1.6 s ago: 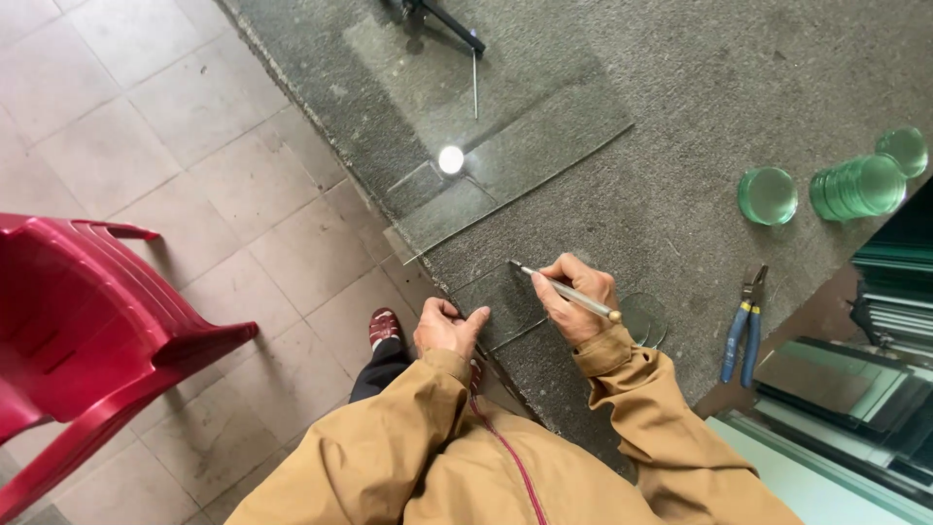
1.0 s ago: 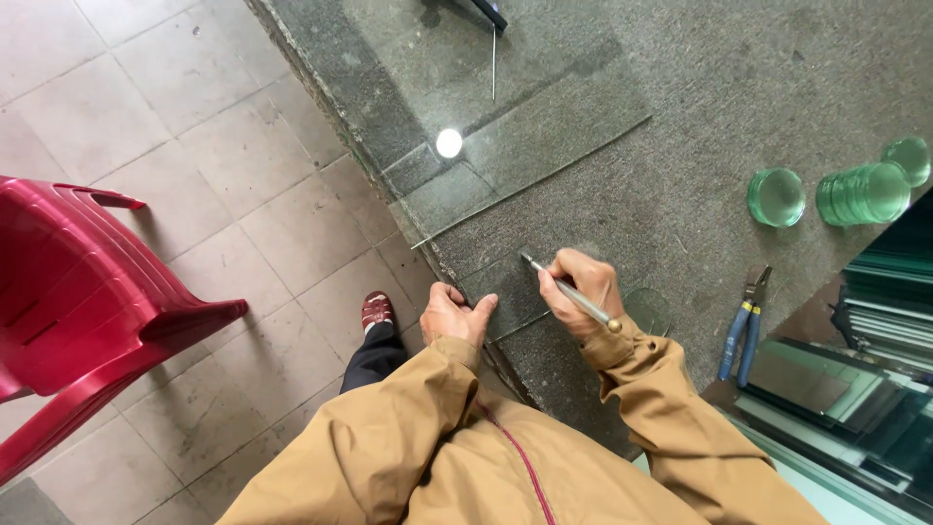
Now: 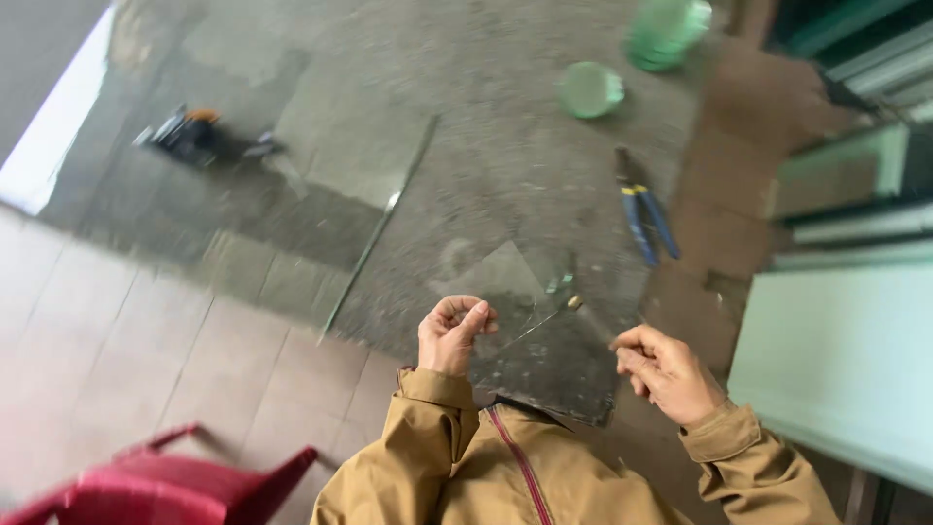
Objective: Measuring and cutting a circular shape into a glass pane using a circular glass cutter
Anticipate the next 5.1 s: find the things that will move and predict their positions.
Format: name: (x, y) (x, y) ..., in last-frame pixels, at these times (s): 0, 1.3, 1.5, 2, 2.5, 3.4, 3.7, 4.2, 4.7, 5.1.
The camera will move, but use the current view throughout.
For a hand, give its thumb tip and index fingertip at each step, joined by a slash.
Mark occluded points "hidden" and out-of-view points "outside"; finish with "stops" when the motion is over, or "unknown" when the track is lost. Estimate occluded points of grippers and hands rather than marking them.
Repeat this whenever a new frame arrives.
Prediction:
pen-style glass cutter with brass end: (601, 328) (791, 357) (791, 353) (775, 368) (782, 350) (582, 330) (498, 343) (467, 350) (467, 351) (461, 359)
small clear glass piece: (499, 296) (691, 333) (690, 326) (679, 299) (679, 302) (414, 343) stops
left hand: (486, 302)/(479, 303) (691, 332)/(681, 330) (683, 324)/(673, 324) (672, 303)/(658, 302) (667, 301)/(659, 300) (406, 357)/(401, 361) (417, 353)/(413, 362) (421, 348)/(416, 360) stops
right hand: (622, 347)/(616, 346) (799, 359)/(790, 380) (800, 357)/(792, 375) (788, 388)/(770, 384) (761, 361)/(748, 358) (552, 324)/(543, 335) (468, 341)/(469, 336) (440, 343)/(439, 343) (437, 342)/(443, 347) (429, 346)/(447, 356)

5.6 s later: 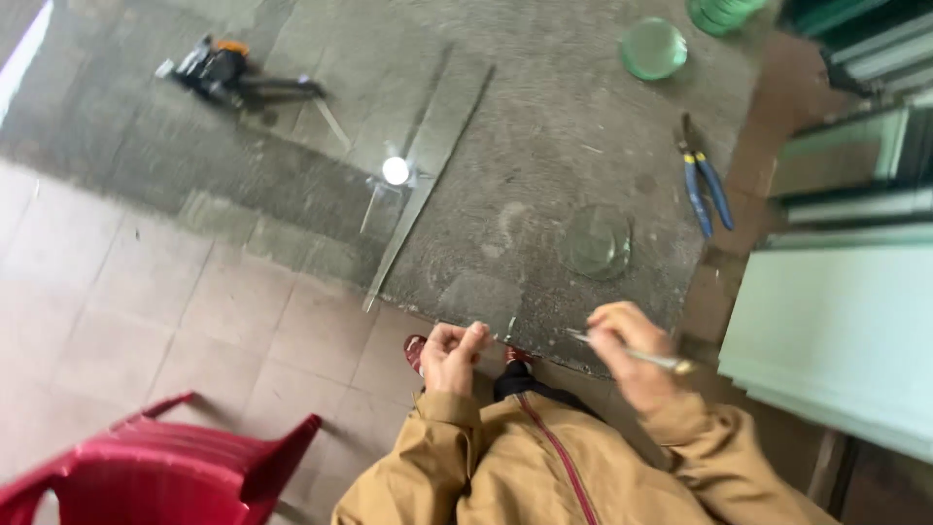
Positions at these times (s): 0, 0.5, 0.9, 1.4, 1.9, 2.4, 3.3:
pen-style glass cutter with brass end: (631, 351) outside outside outside outside outside outside
small clear glass piece: (481, 308) (704, 288) (768, 295) (784, 274) (782, 282) (806, 305) (818, 288)
left hand: (483, 322)/(473, 332) (695, 305)/(686, 295) (763, 308)/(752, 300) (783, 280)/(774, 275) (778, 295)/(772, 285) (816, 307)/(811, 303) (824, 286)/(810, 290)
right hand: (592, 330)/(598, 340) (783, 356)/(780, 367) (846, 350)/(845, 360) (890, 348)/(882, 354) (887, 325)/(869, 329) (829, 314)/(831, 325) (932, 352)/(928, 352)

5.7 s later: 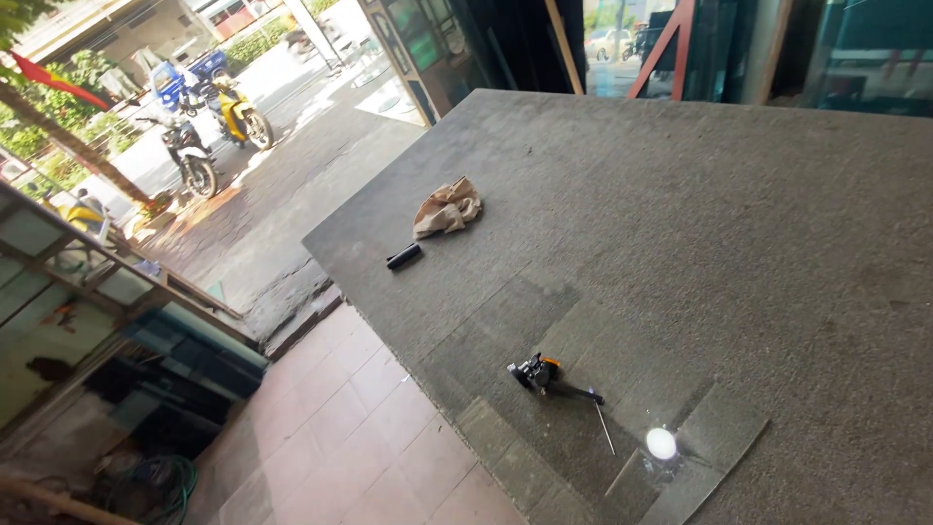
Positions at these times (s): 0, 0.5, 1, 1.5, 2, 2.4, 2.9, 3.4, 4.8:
large glass pane: (583, 416) (583, 416) (583, 416) (583, 416) (583, 416) (583, 416) (583, 416) (583, 416) (592, 434)

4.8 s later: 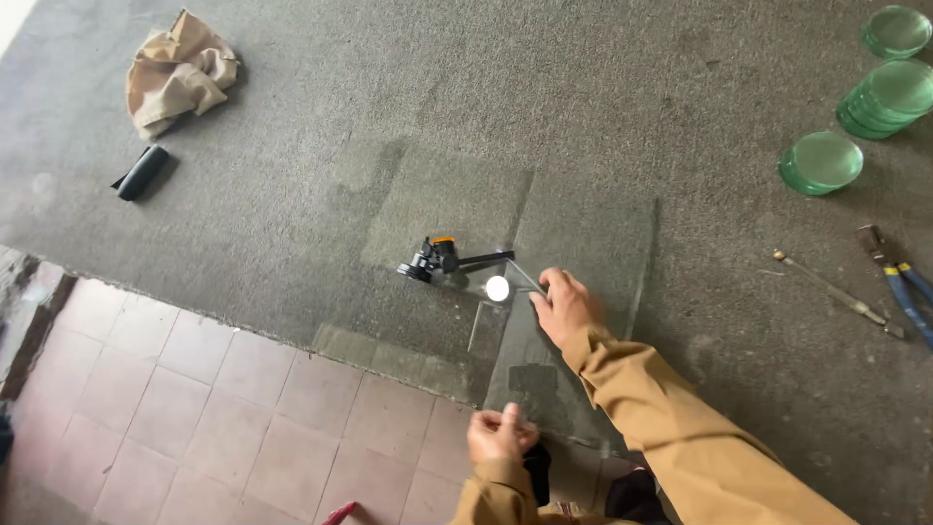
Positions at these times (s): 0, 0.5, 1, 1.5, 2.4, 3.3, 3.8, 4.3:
large glass pane: (488, 292) (477, 293) (460, 290) stops
black circle cutter with orange cap: (439, 260) (439, 260) (452, 279) (473, 261) (653, 214) (666, 203) (665, 204) (663, 174)
thin swab with purple tip: (529, 279) (547, 338) (532, 341) stops
left hand: (509, 402)/(499, 418) (517, 434)/(511, 450) (448, 367)/(419, 351) (464, 290)/(455, 260) (628, 258)/(621, 207) (639, 235)/(631, 202) (628, 227)/(629, 207) (637, 220)/(635, 200)
right hand: (537, 294)/(545, 289) (561, 344)/(568, 348) (499, 289)/(506, 277) (522, 282)/(522, 284) (701, 252)/(700, 249) (729, 253)/(733, 255) (736, 254)/(746, 261) (738, 216)/(748, 213)

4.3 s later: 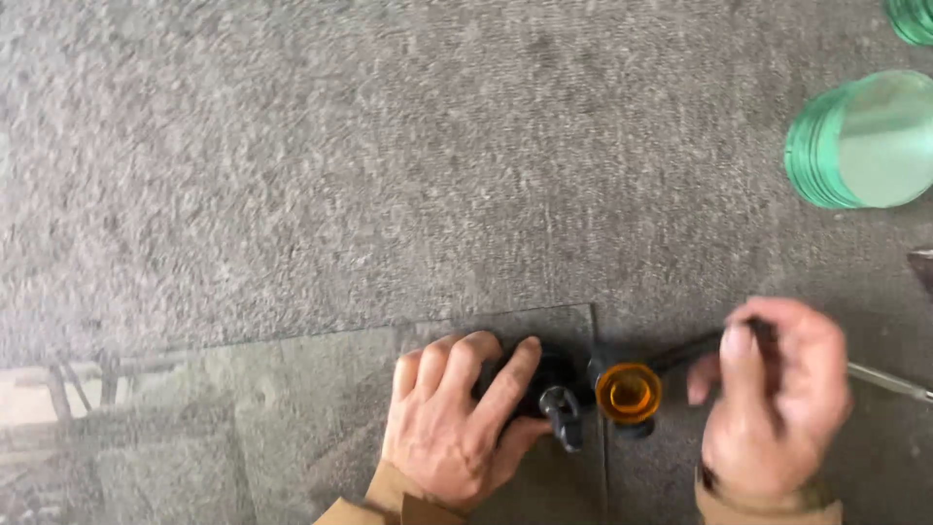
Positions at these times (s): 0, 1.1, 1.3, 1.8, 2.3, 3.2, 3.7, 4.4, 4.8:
black circle cutter with orange cap: (598, 391) (566, 361) (589, 372) (582, 384) (579, 386) (543, 398) (561, 395) (570, 384) (570, 384)
left hand: (552, 419)/(531, 340) (548, 416)/(518, 336) (545, 415)/(515, 337) (543, 411)/(509, 339) (532, 414)/(525, 333) (539, 417)/(524, 338) (546, 415)/(522, 339) outside outside
right hand: (738, 324)/(753, 308) (614, 192)/(620, 167) (726, 298)/(728, 288) (719, 385)/(716, 386) (717, 387)/(722, 383) (533, 484)/(544, 419) (525, 400)/(564, 395) outside outside

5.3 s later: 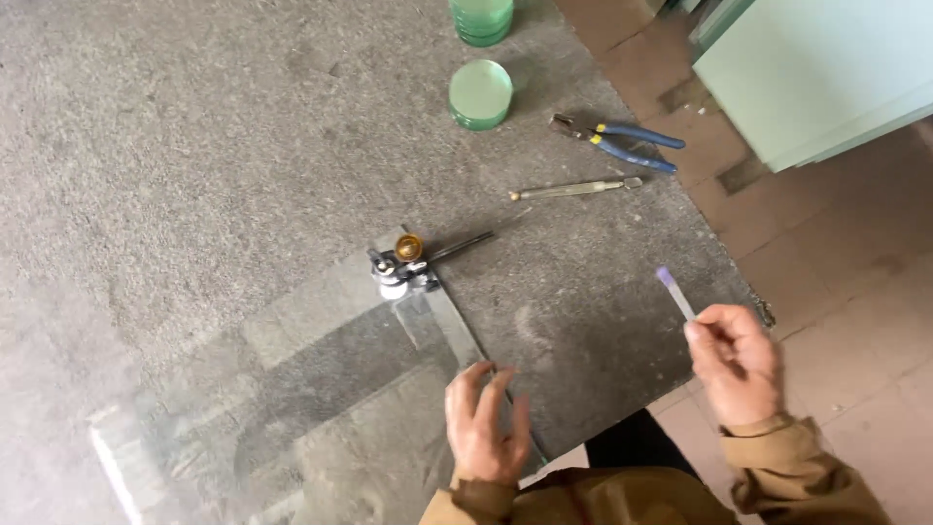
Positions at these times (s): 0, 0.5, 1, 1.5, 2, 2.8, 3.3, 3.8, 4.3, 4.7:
thin swab with purple tip: (682, 302) (794, 250) (728, 274) (682, 291) (762, 198) (376, 295) (439, 310) (390, 337) (394, 232) (427, 216)
left hand: (522, 395)/(512, 370) (686, 225)/(663, 190) (697, 231)/(658, 190) (702, 206)/(657, 192) (609, 280)/(570, 265) (301, 389)/(259, 402) (299, 383)/(251, 393) (299, 383)/(251, 391) (304, 380)/(253, 390) (307, 378)/(255, 388)
right hand: (698, 333)/(700, 325) (811, 267)/(799, 269) (682, 298)/(681, 302) (698, 295)/(698, 298) (780, 235)/(768, 241) (393, 322)/(396, 326) (461, 338)/(466, 342) (431, 350)/(430, 362) (430, 209)/(426, 212) (466, 235)/(467, 240)

